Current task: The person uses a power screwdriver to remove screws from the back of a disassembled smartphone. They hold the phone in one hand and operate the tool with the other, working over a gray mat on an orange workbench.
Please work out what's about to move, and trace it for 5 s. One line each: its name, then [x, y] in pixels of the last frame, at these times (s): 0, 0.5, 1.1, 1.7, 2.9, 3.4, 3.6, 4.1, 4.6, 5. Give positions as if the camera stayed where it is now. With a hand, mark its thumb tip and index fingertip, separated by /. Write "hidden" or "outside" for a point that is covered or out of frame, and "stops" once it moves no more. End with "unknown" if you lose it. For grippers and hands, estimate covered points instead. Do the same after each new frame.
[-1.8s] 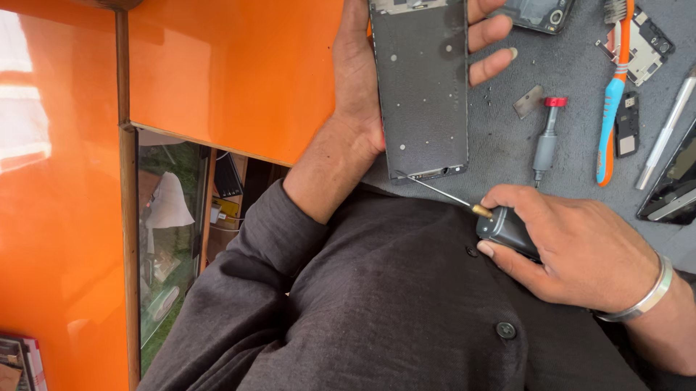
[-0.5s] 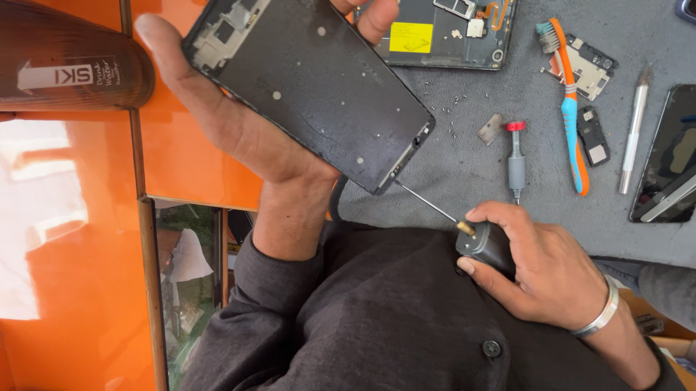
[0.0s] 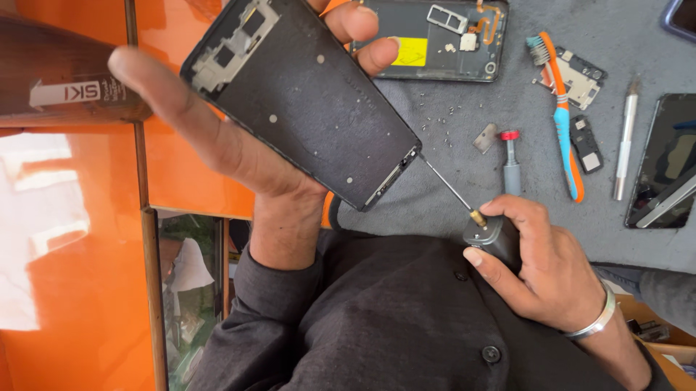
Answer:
black power screwdriver: [496, 241] [488, 242] [486, 243] [487, 250] [630, 236] [646, 219] [653, 217] [646, 211] [674, 217] [668, 217]
left hand: [117, 81]/[284, 8] [126, 79]/[287, 25] [119, 71]/[286, 22] [126, 59]/outside unknown
right hand: [474, 256]/[499, 203] [465, 257]/[489, 205] [463, 259]/[486, 208] [464, 265]/[487, 214] [588, 245]/[654, 180] [604, 224]/[679, 162] [607, 221]/[692, 159] [604, 217]/[691, 154] [622, 222]/outside [617, 223]/outside

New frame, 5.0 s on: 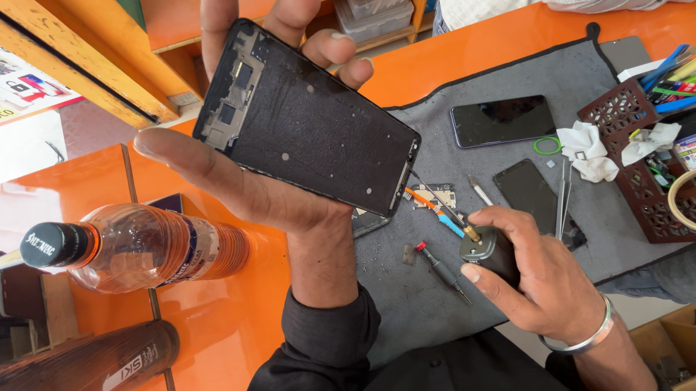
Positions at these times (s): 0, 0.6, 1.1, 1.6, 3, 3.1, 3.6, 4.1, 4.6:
black smartphone frame: [309, 124] [303, 125] [301, 121] [400, 128] [388, 242] [383, 239] [376, 226] stops
black power screwdriver: [490, 256] [497, 241] [505, 229] [510, 205] [466, 267] [445, 277] [411, 288] stops
left hand: [138, 153]/[234, 14] [131, 149]/[227, 19] [127, 137]/[228, 22] [267, 147]/[284, 34] [314, 202]/[368, 183] [319, 206]/[363, 180] [313, 219]/[348, 183] [305, 221]/[340, 184] [310, 224]/[342, 186]
right hand: [470, 272]/[483, 216] [474, 255]/[494, 198] [481, 245]/[503, 188] [491, 179]/[531, 120] [440, 252]/[421, 193] [436, 282]/[427, 222] [396, 286]/[397, 229] [396, 290]/[396, 229] [395, 292]/[397, 232]

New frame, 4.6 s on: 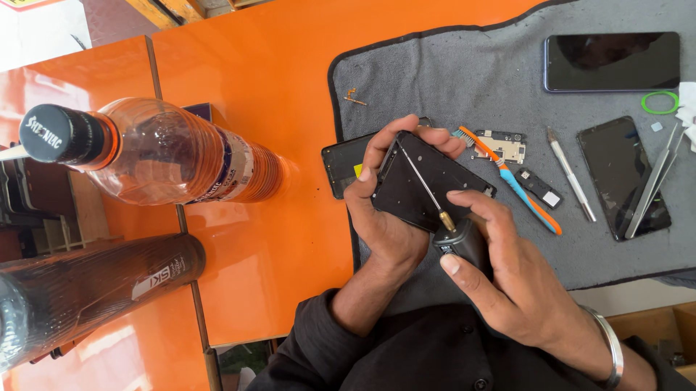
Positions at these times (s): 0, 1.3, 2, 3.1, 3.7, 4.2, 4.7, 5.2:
black smartphone frame: [427, 182] [387, 263] [400, 290] stops
black power screwdriver: [465, 258] [484, 277] [440, 312] [561, 288] [513, 301] [488, 289] [525, 344] [517, 285]
left hand: [368, 170]/[412, 128] [340, 235]/[333, 222] [332, 221]/[349, 220] [485, 149]/[493, 167] [422, 169]/[435, 166] [418, 110]/[434, 101] outside [368, 106]/[375, 144]
right hand: [452, 262]/[463, 195] [465, 265]/[462, 198] [429, 317]/[405, 247] [598, 263]/[493, 217] [534, 273]/[447, 235] [484, 278]/[452, 217] [557, 313]/[455, 267] [522, 261]/[474, 217]

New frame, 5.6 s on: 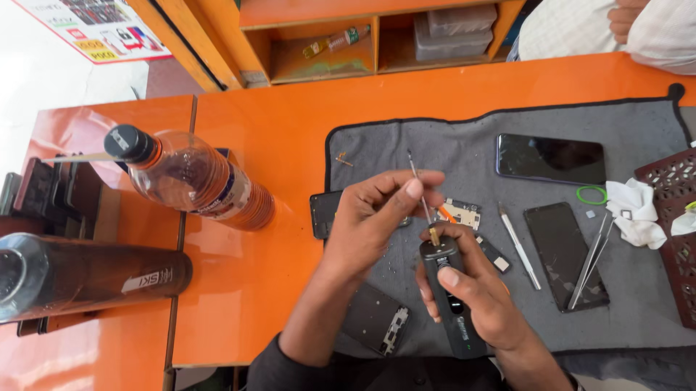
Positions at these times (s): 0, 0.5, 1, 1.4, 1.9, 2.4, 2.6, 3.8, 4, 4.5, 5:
black smartphone frame: [368, 315] [368, 315] [368, 315] [368, 315] [347, 287] [339, 276] [354, 257] [327, 213] [327, 214] [330, 211] [336, 209]
black power screwdriver: [452, 295] [435, 348] [481, 308] [480, 290] [464, 298] [473, 298] [462, 312] [411, 305] [407, 302] stops
left hand: [407, 181]/[423, 175] [186, 27]/[225, 84] [357, 162]/[363, 195] [308, 156]/[296, 140] [350, 288]/[309, 256] [343, 265]/[340, 254] [328, 242]/[359, 217] [285, 227]/[358, 206] [285, 226]/[358, 206] [288, 225]/[358, 206] [290, 223]/[361, 205]
right hand: [446, 272]/[425, 240] [444, 303]/[394, 277] [499, 277]/[452, 249] [496, 260]/[454, 232] [466, 268]/[441, 244] [479, 263]/[451, 243] [456, 288]/[440, 259] [398, 314]/[406, 273] stops

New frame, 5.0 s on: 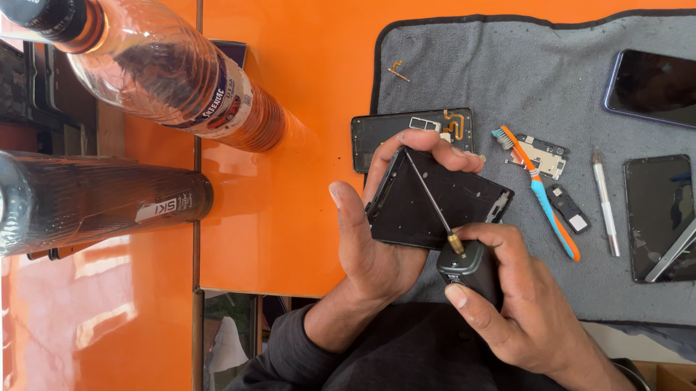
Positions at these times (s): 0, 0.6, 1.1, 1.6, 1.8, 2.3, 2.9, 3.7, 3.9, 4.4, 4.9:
black smartphone frame: [436, 200] [431, 199] [427, 199] [432, 196] [431, 195] [428, 197] [428, 193] [422, 197] [417, 195] [415, 194] [412, 192]
left hand: [326, 188]/[427, 162] [323, 185]/[425, 161] [326, 181]/[426, 161] [330, 178]/[429, 159] [330, 179]/[428, 159] [328, 179]/[428, 158] [327, 175]/[423, 155] [330, 170]/[424, 151] [326, 170]/[423, 152] stops

